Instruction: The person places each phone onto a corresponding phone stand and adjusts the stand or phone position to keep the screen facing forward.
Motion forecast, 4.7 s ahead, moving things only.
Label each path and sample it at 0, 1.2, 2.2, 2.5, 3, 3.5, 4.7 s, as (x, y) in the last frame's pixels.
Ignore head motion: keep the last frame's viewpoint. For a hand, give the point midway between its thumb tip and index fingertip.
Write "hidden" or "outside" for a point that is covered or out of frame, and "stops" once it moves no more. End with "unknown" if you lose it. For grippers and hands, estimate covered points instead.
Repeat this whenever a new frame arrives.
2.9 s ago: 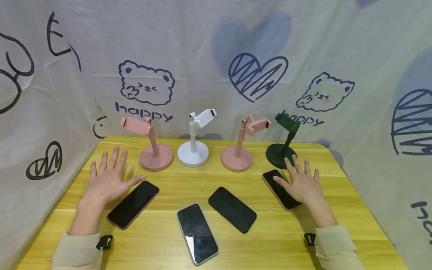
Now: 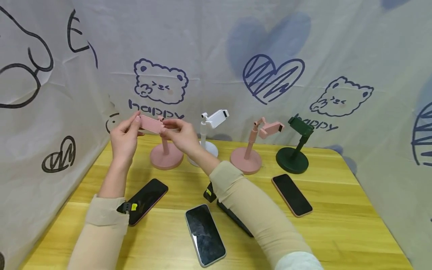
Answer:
left hand: (142, 116) (161, 127) (168, 124) (168, 125) (168, 126) (170, 126) (161, 140)

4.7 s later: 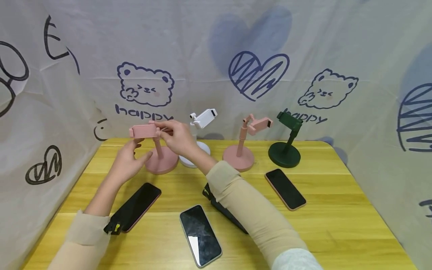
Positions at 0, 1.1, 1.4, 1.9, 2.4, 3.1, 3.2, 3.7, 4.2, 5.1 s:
black phone with purple-pink edge: (136, 207) (137, 207) (137, 207) (139, 204) (147, 185) (165, 161) (169, 160) (194, 158) (202, 157) (202, 146)
left hand: (150, 143) (150, 194) (150, 194) (152, 191) (155, 174) (171, 159) (174, 158) (197, 157) (206, 156) (191, 139)
right hand: (156, 128) (156, 128) (156, 128) (158, 127) (170, 130) (186, 143) (189, 145) (206, 150) (215, 151) (228, 144)

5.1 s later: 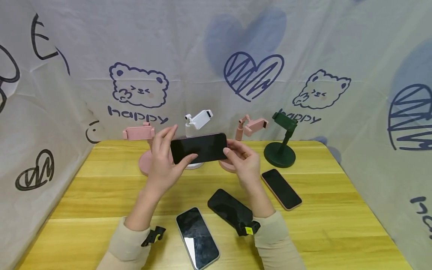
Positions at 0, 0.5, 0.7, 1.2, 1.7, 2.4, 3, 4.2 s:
black phone with purple-pink edge: (198, 149) (203, 142) (203, 141) (202, 141) (201, 148) (203, 169) (203, 163) (207, 147)
left hand: (187, 141) (185, 141) (187, 143) (187, 144) (187, 149) (193, 166) (192, 152) (197, 153)
right hand: (224, 145) (229, 142) (229, 143) (227, 142) (225, 145) (214, 167) (213, 162) (215, 151)

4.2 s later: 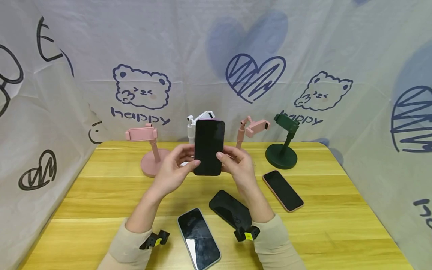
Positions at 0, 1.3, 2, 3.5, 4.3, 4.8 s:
black phone with purple-pink edge: (209, 148) (190, 136) (164, 109) (149, 110) stops
left hand: (199, 154) (168, 137) (131, 129) stops
right hand: (217, 152) (197, 138) (173, 113) (156, 114) stops

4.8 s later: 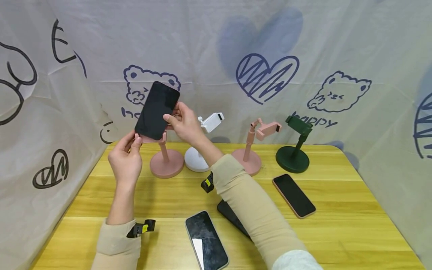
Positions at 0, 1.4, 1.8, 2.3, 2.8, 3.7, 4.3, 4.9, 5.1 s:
black phone with purple-pink edge: (157, 111) (154, 113) (151, 115) (150, 118) (149, 119) (149, 120) stops
right hand: (167, 115) (164, 117) (161, 117) (160, 119) (160, 122) (159, 107) stops

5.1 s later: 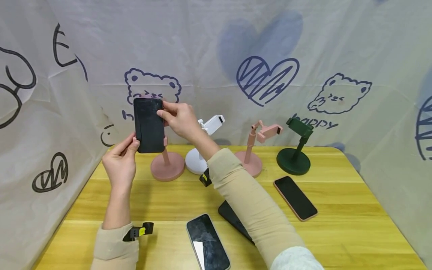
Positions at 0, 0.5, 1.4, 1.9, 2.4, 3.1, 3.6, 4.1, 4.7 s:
black phone with purple-pink edge: (149, 125) (149, 127) (149, 131) (149, 133) (150, 135) stops
right hand: (161, 108) (161, 110) (161, 114) (162, 117) (162, 119) (160, 122) (160, 124) (166, 119) (212, 113)

